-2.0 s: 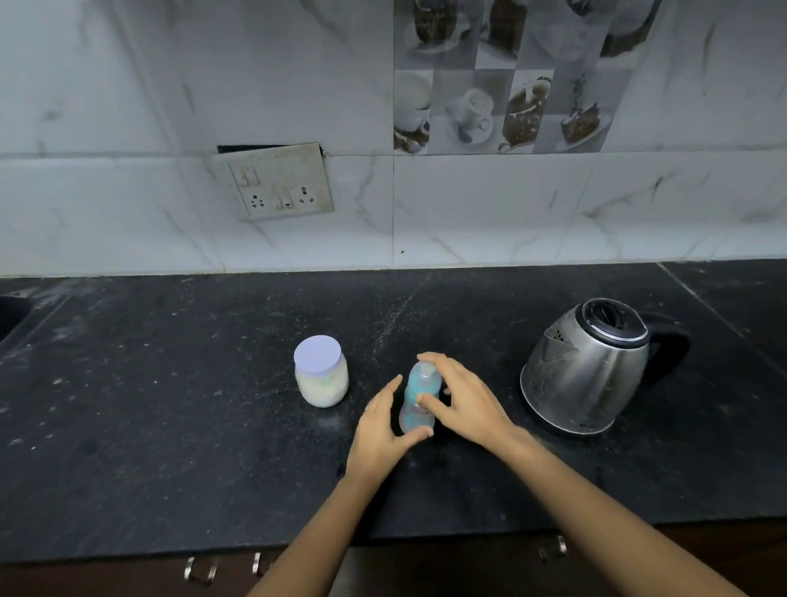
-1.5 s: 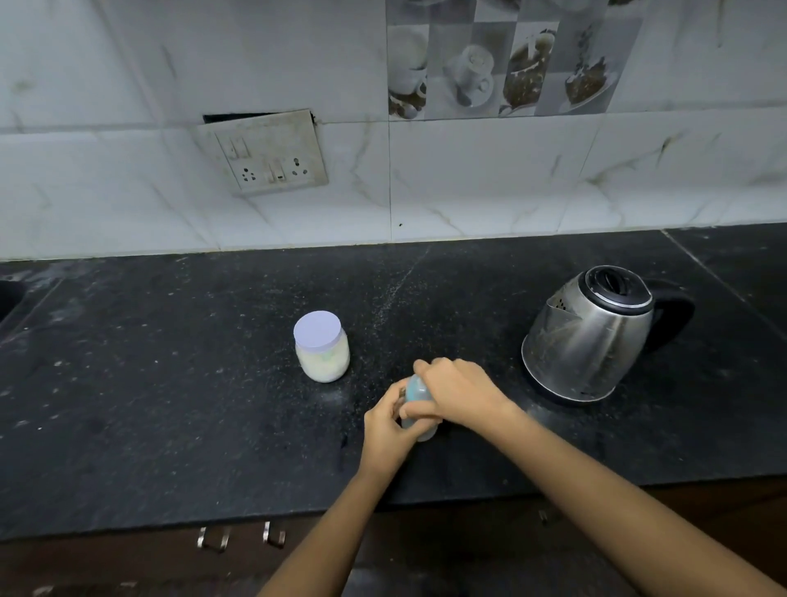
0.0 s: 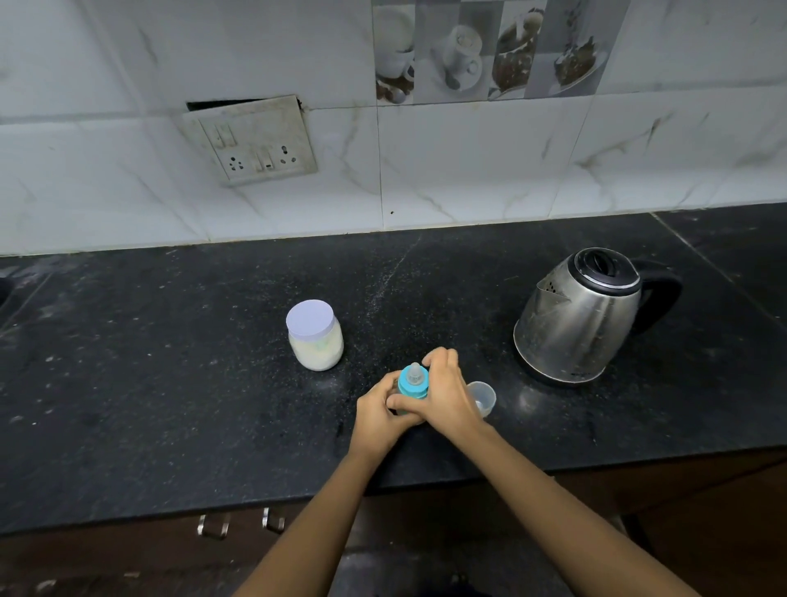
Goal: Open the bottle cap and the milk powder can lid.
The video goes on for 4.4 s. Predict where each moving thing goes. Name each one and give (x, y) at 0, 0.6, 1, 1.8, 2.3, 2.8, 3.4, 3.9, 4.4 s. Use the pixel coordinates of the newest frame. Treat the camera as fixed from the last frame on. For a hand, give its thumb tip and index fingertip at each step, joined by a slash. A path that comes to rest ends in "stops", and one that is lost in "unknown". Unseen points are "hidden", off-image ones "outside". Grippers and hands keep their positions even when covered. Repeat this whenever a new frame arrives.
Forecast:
teal bottle ring with nipple: (414, 380) (414, 380) (415, 377) (483, 391) (477, 394) stops
milk powder jar: (317, 345) (317, 345) (317, 345) (317, 345) (317, 345) (303, 361) (287, 400) (301, 402) (301, 398)
lavender jar lid: (310, 318) (310, 318) (310, 318) (310, 318) (310, 318) (299, 334) (289, 377) (288, 379) (295, 371)
left hand: (427, 414)/(414, 373) (426, 414)/(415, 375) (427, 414)/(414, 376) (425, 419)/(412, 377) (377, 415)/(348, 380) (299, 401)/(261, 371) (321, 404)/(285, 361) (317, 416)/(296, 370) (318, 417)/(292, 368)
right hand: (387, 401)/(420, 363) (428, 388)/(417, 350) (415, 406)/(410, 363) (488, 411)/(467, 374) (392, 334)/(392, 307) (290, 361)/(296, 310) (260, 387)/(306, 366) (276, 394)/(262, 401) (307, 390)/(260, 364)

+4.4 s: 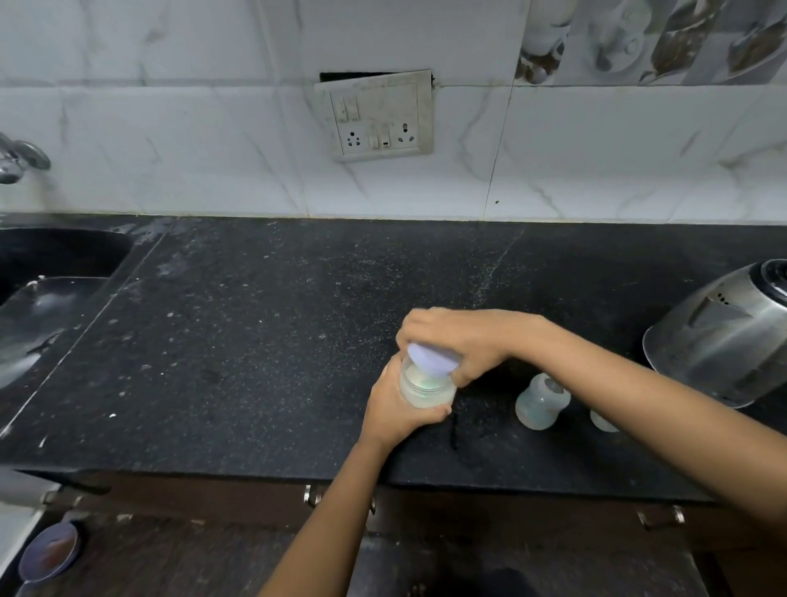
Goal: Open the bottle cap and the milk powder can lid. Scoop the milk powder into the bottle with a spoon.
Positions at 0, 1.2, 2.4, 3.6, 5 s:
lavender jar lid: (433, 357) (436, 340) stops
mint green scoop: hidden (428, 375) (428, 362) (580, 371) (560, 381)
left hand: (451, 408)/(422, 353) (444, 398)/(418, 350) (444, 404)/(419, 352) (548, 416)/(514, 348) (560, 420)/(552, 380)
right hand: (450, 379)/(404, 346) (452, 365)/(449, 352) (445, 345)/(445, 342) (616, 366)/(615, 365) (572, 382)/(565, 382)

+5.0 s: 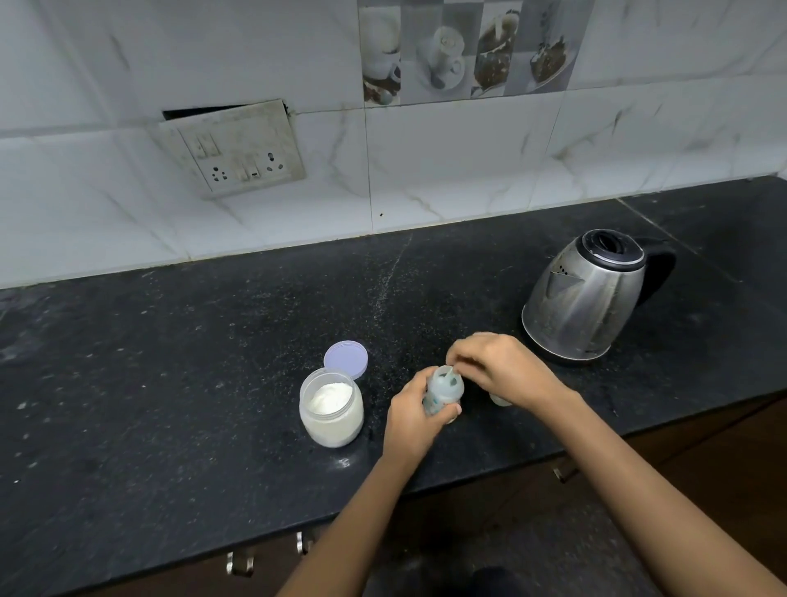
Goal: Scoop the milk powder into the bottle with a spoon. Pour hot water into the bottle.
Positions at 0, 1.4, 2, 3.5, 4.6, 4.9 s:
clear baby bottle: (443, 393) (446, 397) (453, 392) (453, 335) (434, 345) (433, 347)
mint green scoop: (450, 372) (338, 395) stops
steel electric kettle: (588, 295) (588, 295) (588, 295) (535, 307) (526, 307) (526, 307)
left hand: (458, 408)/(446, 373) (456, 419)/(415, 375) (469, 399)/(445, 374) (471, 346)/(444, 317) (453, 356)/(424, 331) (451, 359)/(423, 333)
right hand: (457, 371)/(451, 372) (499, 292)/(497, 293) (664, 235)/(643, 258) (568, 229)/(574, 249) (534, 233)/(561, 246) (532, 233)/(559, 246)

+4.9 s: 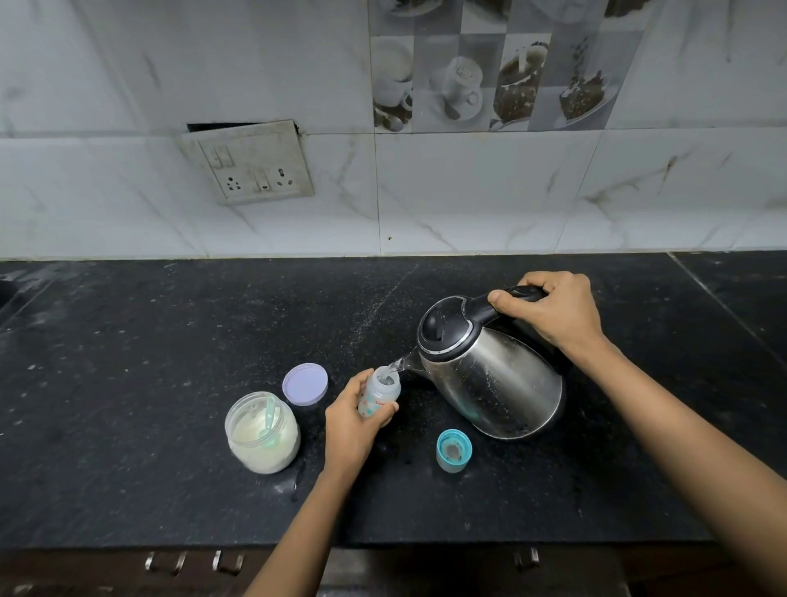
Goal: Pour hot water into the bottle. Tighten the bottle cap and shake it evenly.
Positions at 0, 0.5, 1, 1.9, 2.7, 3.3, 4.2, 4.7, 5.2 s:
clear baby bottle: (380, 391) (380, 393) (386, 394) (418, 396) (383, 418) (381, 420) (378, 421) (376, 427) (373, 426)
teal bottle ring with nipple: (454, 447) (454, 447) (454, 447) (454, 447) (454, 447) (454, 448) (390, 394) (384, 411) (375, 401)
steel electric kettle: (491, 368) (489, 368) (493, 369) (534, 376) (540, 372) stops
left hand: (395, 409)/(375, 374) (395, 408)/(375, 375) (401, 410)/(382, 376) (431, 408)/(414, 376) (397, 427)/(377, 397) (448, 501)/(427, 440) (394, 441)/(368, 393) (389, 439)/(381, 405) (386, 440)/(385, 404)
right hand: (490, 292)/(524, 311) (492, 289)/(522, 310) (501, 293)/(530, 313) (620, 307)/(623, 349) (473, 441)/(491, 397) (442, 474)/(449, 433) (397, 418)/(371, 382) (400, 410)/(371, 415) (372, 420)/(371, 398)

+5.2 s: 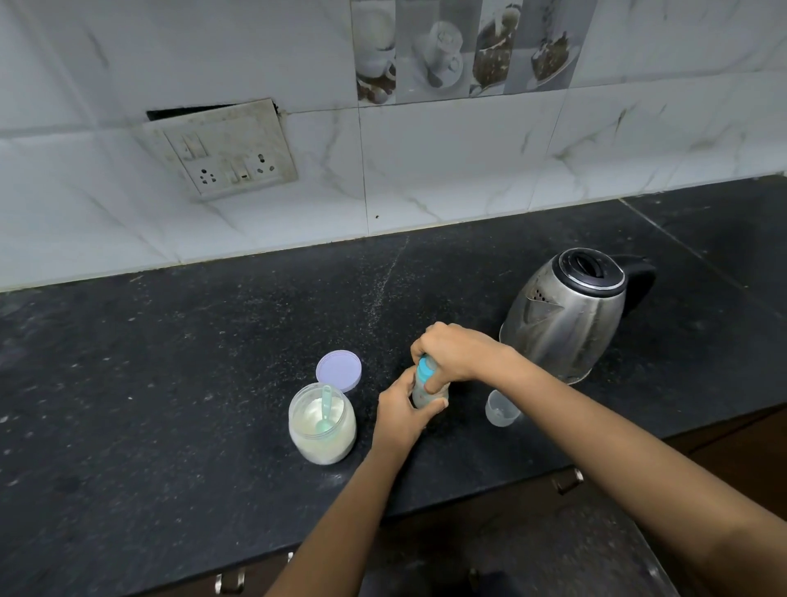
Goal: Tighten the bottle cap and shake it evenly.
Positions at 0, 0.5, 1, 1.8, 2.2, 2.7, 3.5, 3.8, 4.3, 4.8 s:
clear baby bottle: (429, 393) (428, 393) (427, 392) (424, 393) (429, 392) (429, 395) (424, 397) (424, 397) (461, 362) (475, 338)
teal bottle ring with nipple: (427, 369) (434, 373) (433, 367) (431, 367) (431, 368) (433, 372) (428, 375) (429, 374) (468, 322) (452, 297)
clear bottle cap: (502, 407) (502, 407) (502, 407) (502, 407) (501, 406) (446, 351) (429, 364) (431, 362) (472, 307) (445, 283)
left hand: (445, 403)/(434, 371) (442, 404)/(431, 372) (440, 406)/(430, 368) (436, 391)/(428, 381) (441, 406)/(422, 369) (438, 410)/(420, 372) (445, 405)/(428, 381) (443, 404)/(423, 375) (419, 429)/(396, 389) (420, 426)/(402, 390)
right hand: (431, 387)/(423, 367) (441, 382)/(417, 378) (444, 387)/(451, 356) (418, 375)/(431, 346) (488, 428)/(498, 383) (452, 345)/(423, 330) (422, 388)/(438, 352) (413, 383)/(435, 353) (464, 317)/(450, 327) (463, 292)/(422, 300)

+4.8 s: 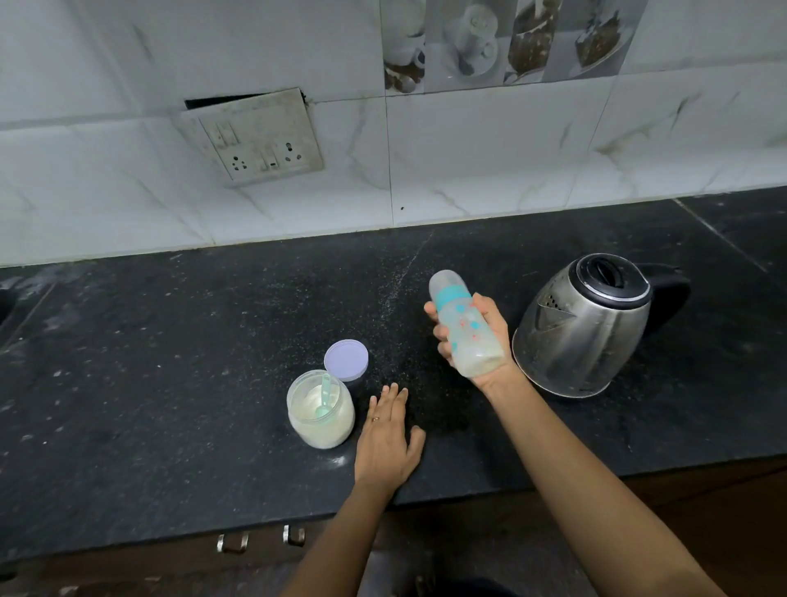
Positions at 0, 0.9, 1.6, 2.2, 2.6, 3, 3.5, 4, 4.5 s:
clear baby bottle: (472, 341) (467, 358) (477, 355) (468, 348) (486, 348) (486, 357) (502, 380) (481, 346) (482, 360)
teal bottle ring with nipple: (453, 298) (464, 322) (465, 309) (460, 309) (470, 299) (472, 309) (487, 328) (475, 306) (462, 309)
clear bottle cap: (446, 283) (463, 308) (463, 293) (461, 299) (464, 280) (469, 293) (482, 308) (475, 299) (459, 293)
right hand: (461, 294)/(425, 297) (474, 308)/(439, 309) (478, 302)/(435, 304) (476, 306)/(432, 303) (472, 292)/(429, 293) (476, 302)/(434, 302) (479, 307)/(442, 309) (489, 310)/(452, 304) (475, 309)/(441, 306)

